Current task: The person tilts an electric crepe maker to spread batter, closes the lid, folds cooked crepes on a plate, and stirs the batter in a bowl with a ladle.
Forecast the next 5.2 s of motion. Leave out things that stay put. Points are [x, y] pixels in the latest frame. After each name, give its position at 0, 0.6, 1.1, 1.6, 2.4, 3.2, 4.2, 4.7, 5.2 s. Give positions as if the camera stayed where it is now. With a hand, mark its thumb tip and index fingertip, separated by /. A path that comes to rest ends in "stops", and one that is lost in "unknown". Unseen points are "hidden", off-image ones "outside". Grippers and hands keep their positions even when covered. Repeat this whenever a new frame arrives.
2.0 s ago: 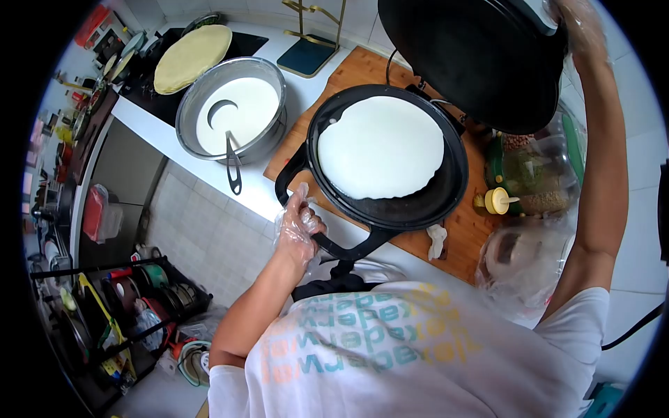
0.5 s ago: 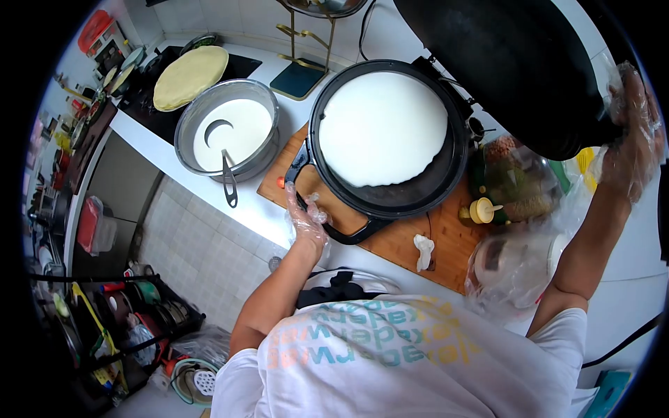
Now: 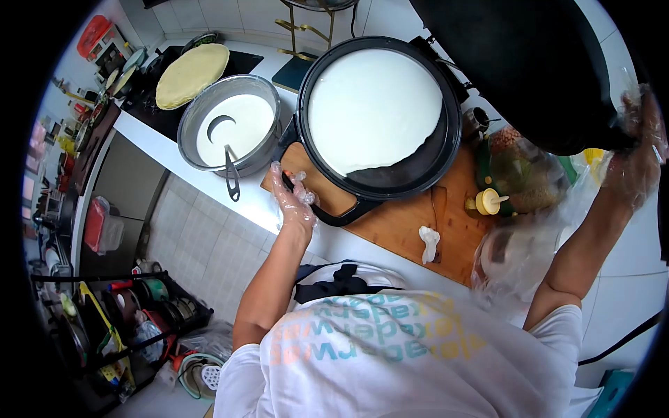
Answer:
black electric crepe maker: [399, 104] [410, 130] [424, 141] [429, 152] [435, 167] [438, 172] [431, 130] [435, 121] [427, 112]
left hand: [274, 163]/[288, 176] [261, 156]/[272, 172] [263, 137]/[271, 158] [277, 115]/[278, 132] [258, 123]/[266, 149] [296, 200]/[307, 219] [334, 193]/[347, 211] [337, 187]/[349, 206] [331, 181]/[343, 200]

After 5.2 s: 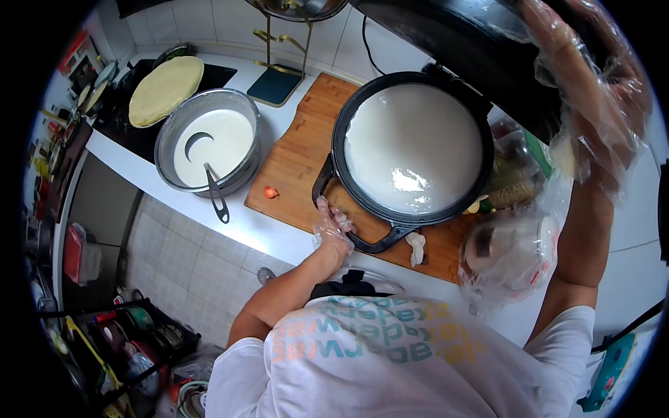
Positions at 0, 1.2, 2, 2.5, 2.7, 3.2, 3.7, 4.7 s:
black electric crepe maker: [426, 127] [411, 109] [397, 115] [389, 127] [387, 131] [387, 138] [387, 136] [389, 111]
left hand: [319, 195]/[333, 213] [272, 155]/[286, 171] [254, 139]/[267, 151] [251, 137]/[258, 151] [250, 136]/[256, 150] [257, 141]/[262, 146] [250, 160]/[257, 162] [250, 179]/[260, 177]
right hand: [574, 41]/[583, 44] [618, 139]/[627, 133] [590, 149]/[604, 139] [578, 153]/[592, 142] [573, 154]/[587, 142] [566, 153]/[580, 138] [570, 157]/[587, 140] [622, 170]/[633, 152]

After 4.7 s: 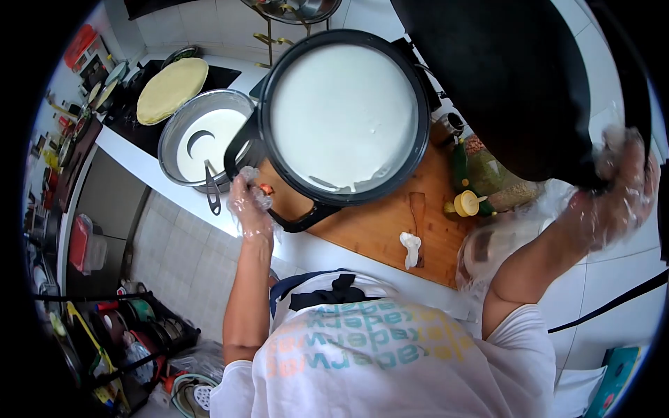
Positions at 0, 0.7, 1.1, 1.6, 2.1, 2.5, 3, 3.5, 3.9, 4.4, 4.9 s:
black electric crepe maker: [371, 107] [373, 145] [366, 153] [362, 160] [364, 159] [360, 168] stops
small red fruit piece: [267, 189] [267, 189] [267, 189] [267, 189] [272, 182] [266, 227] [289, 365] hidden hidden hidden hidden
crumpled white tissue: [411, 249] [411, 249] [411, 249] [411, 249] [411, 249] [411, 249] [411, 249] [411, 249] [411, 249] [410, 240] [458, 231]
left hand: [240, 174]/[250, 172] [285, 212]/[298, 218] [285, 209]/[305, 215] [268, 208]/[255, 193] [273, 193]/[274, 183] [269, 237]/[264, 215] [235, 360]/[312, 348] [203, 283]/[228, 224] [183, 241]/[196, 185] [191, 194]/[196, 160] [239, 191]/[241, 175]
right hand: [618, 153]/[630, 132] [451, 85]/[468, 78] [369, 198]/[373, 176] [349, 243]/[342, 228] [346, 247]/[343, 227] [341, 246]/[340, 234] [343, 260]/[345, 245] [340, 260]/[343, 242] [336, 262]/[342, 240] [403, 249]/[408, 241] [459, 232]/[458, 228]

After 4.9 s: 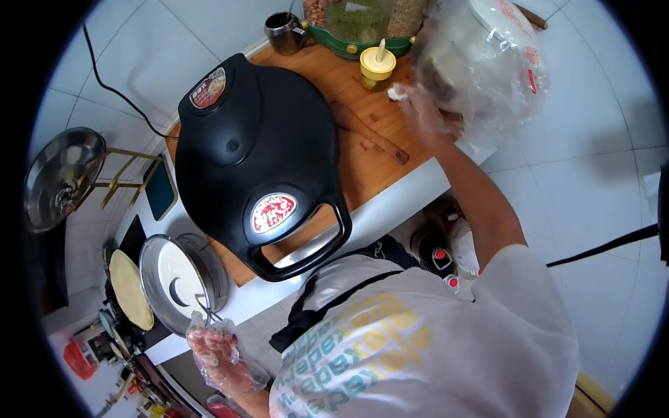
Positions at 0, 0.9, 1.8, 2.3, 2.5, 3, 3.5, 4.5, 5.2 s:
crumpled white tissue: [398, 94] [358, 101] [321, 75] [353, 104] [380, 137] [285, 224] [224, 288] [239, 283] [211, 256]
left hand: [205, 348]/[196, 327] [212, 335]/[209, 311] [231, 346]/[221, 328] [241, 375]/[240, 362] [235, 389]/[238, 383] [249, 415]/[252, 408] [217, 390]/[219, 382] [169, 351]/[171, 344] [173, 343]/[174, 337]
right hand: [400, 95]/[395, 91] [360, 98]/[357, 91] [321, 67]/[324, 79] [345, 94]/[347, 96] [381, 131]/[386, 127] [303, 258]/[298, 252] [237, 288]/[231, 282] [246, 276]/[239, 273] [215, 252]/[218, 243]

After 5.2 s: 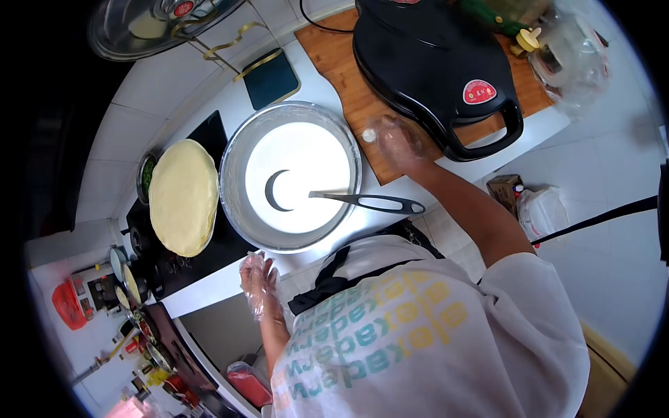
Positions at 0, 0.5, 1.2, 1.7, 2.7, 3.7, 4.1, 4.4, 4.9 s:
crumpled white tissue: [370, 135] [365, 146] [355, 169] stops
metal ladle: [329, 196] [329, 196] [329, 196] [309, 200] [317, 185] [325, 177] [318, 174] [337, 166] [337, 157]
steel bowl of batter: [291, 178] [291, 178] [291, 177] [294, 174] [295, 164] stops
left hand: [253, 263]/[252, 257] [257, 251]/[253, 244] [257, 245]/[258, 243] [272, 238]/[268, 224] [280, 227]/[262, 223] [280, 225]/[262, 220] [270, 232]/[262, 223] [267, 236]/[266, 232] [269, 235]/[268, 237]
right hand: [374, 132]/[373, 128] [411, 198]/[400, 189] [381, 218]/[373, 183] [334, 204]/[329, 204] [356, 205]/[340, 203] [366, 197]/[351, 194] [357, 192]/[341, 192] [368, 182]/[357, 179] [367, 173]/[358, 171]

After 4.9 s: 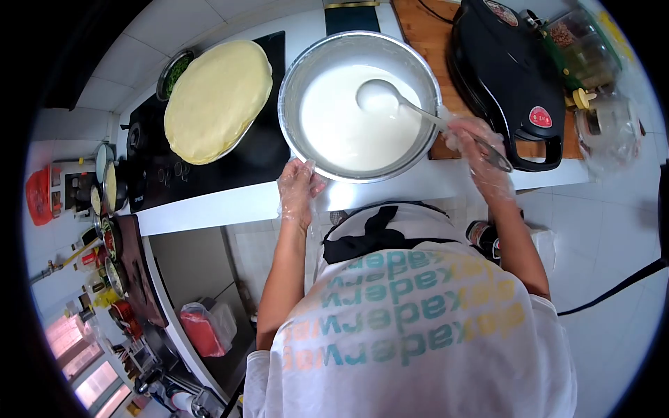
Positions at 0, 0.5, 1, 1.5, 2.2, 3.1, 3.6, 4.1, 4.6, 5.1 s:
metal ladle: [420, 112] [421, 111] [411, 106] [397, 104] [424, 118] [401, 91] [343, 133] [408, 95] [355, 81] [350, 109]
right hand: [459, 134]/[450, 129] [458, 130]/[451, 122] [452, 126]/[444, 120] [441, 119]/[432, 114] [460, 125]/[451, 124] [414, 136]/[405, 122] [373, 178]/[359, 169] [430, 124]/[423, 110] [375, 110]/[365, 96] [377, 152]/[363, 131]

